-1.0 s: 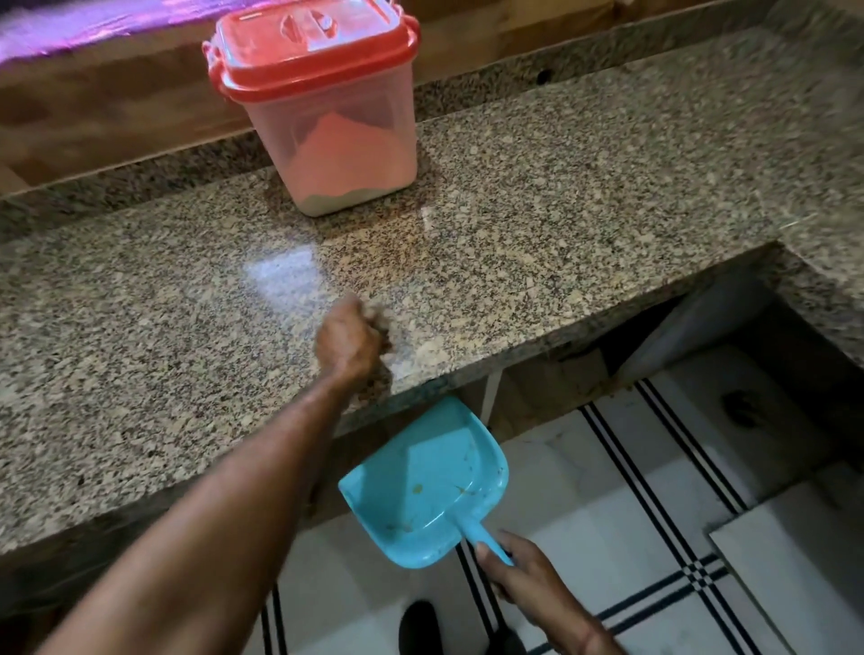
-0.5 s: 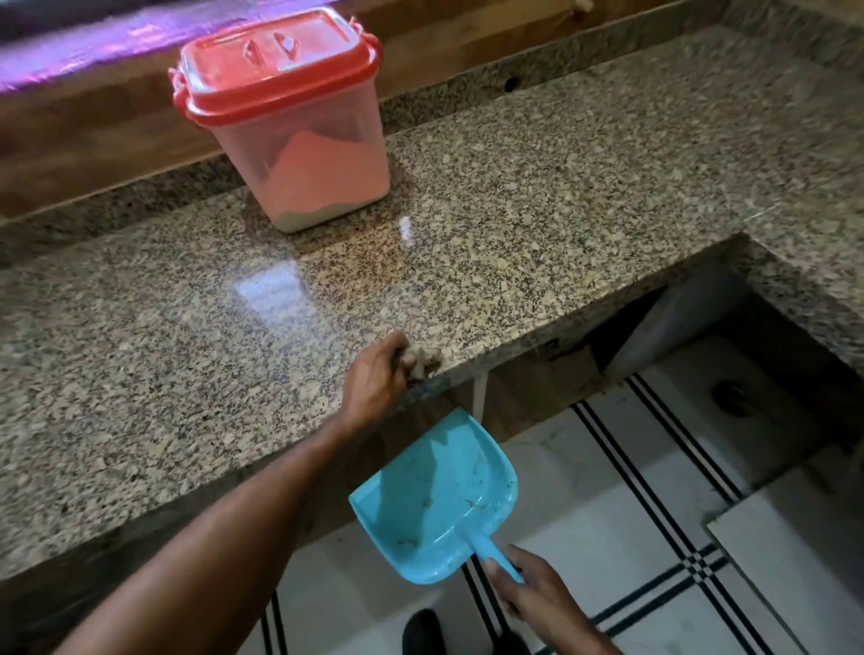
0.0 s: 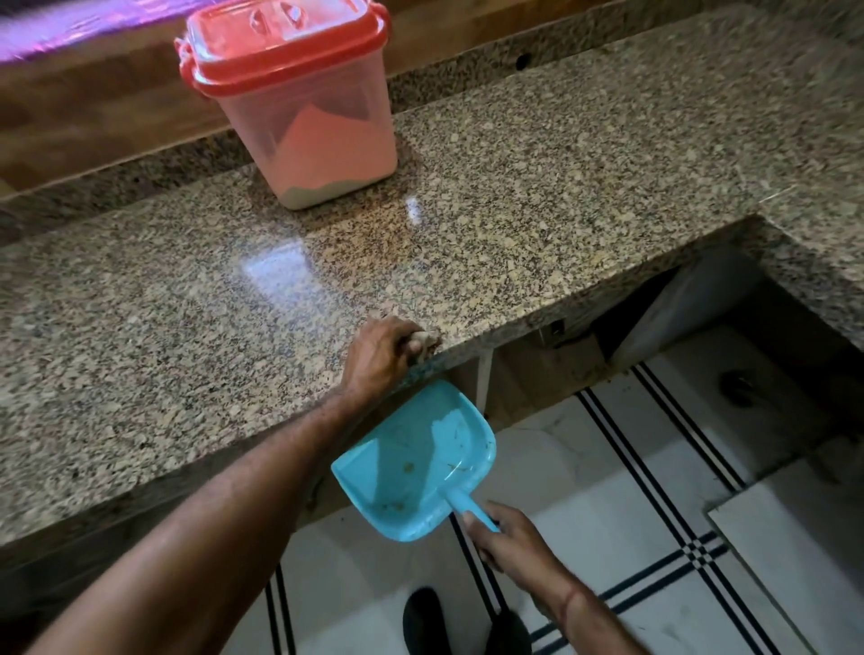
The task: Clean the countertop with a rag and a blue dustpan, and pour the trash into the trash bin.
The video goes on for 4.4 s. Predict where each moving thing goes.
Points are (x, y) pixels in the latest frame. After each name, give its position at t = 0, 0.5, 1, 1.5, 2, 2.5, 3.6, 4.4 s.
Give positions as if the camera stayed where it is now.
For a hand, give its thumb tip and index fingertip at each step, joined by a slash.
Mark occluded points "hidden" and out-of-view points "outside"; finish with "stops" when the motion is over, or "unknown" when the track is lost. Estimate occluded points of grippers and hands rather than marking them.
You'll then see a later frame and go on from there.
blue plastic dustpan: (416, 463) (414, 436) (405, 444) (420, 447) (411, 441) (403, 453) outside outside
dirty beige rag: (420, 346) (404, 356) (353, 344) (431, 336) (409, 387) (414, 335) outside outside
left hand: (415, 334)/(418, 335) (394, 348)/(396, 367) (342, 329)/(345, 348) (429, 337)/(426, 338) (396, 389)/(402, 386) (412, 327)/(411, 333) outside outside
right hand: (464, 512)/(469, 533) (447, 479)/(443, 498) (445, 496)/(446, 514) (459, 502)/(459, 513) (430, 485)/(425, 491) (433, 505)/(437, 523) outside outside

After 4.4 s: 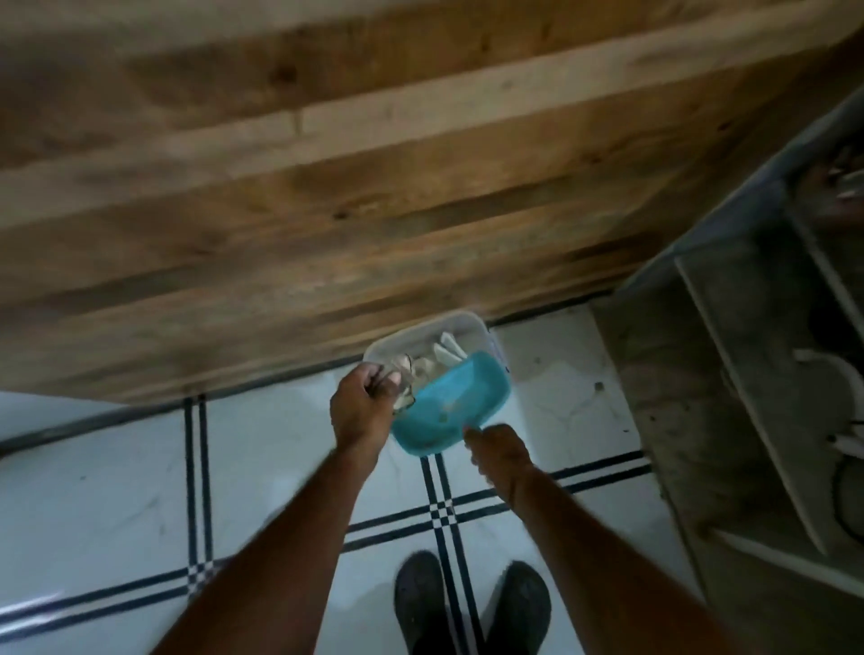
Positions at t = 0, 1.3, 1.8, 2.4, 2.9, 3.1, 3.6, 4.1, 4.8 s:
blue plastic dustpan: (451, 404) (433, 358) (433, 363) (447, 368) (447, 368) (447, 368) (447, 368) hidden hidden
dirty beige rag: (396, 382) (394, 385) (403, 381) (484, 400) hidden hidden hidden outside outside
left hand: (397, 376)/(390, 378) (391, 380)/(386, 384) (399, 377)/(396, 380) (490, 345)/(477, 365) unknown
right hand: (460, 420)/(467, 444) (440, 413)/(455, 404) (445, 421)/(467, 402) (523, 347)/(487, 352) unknown

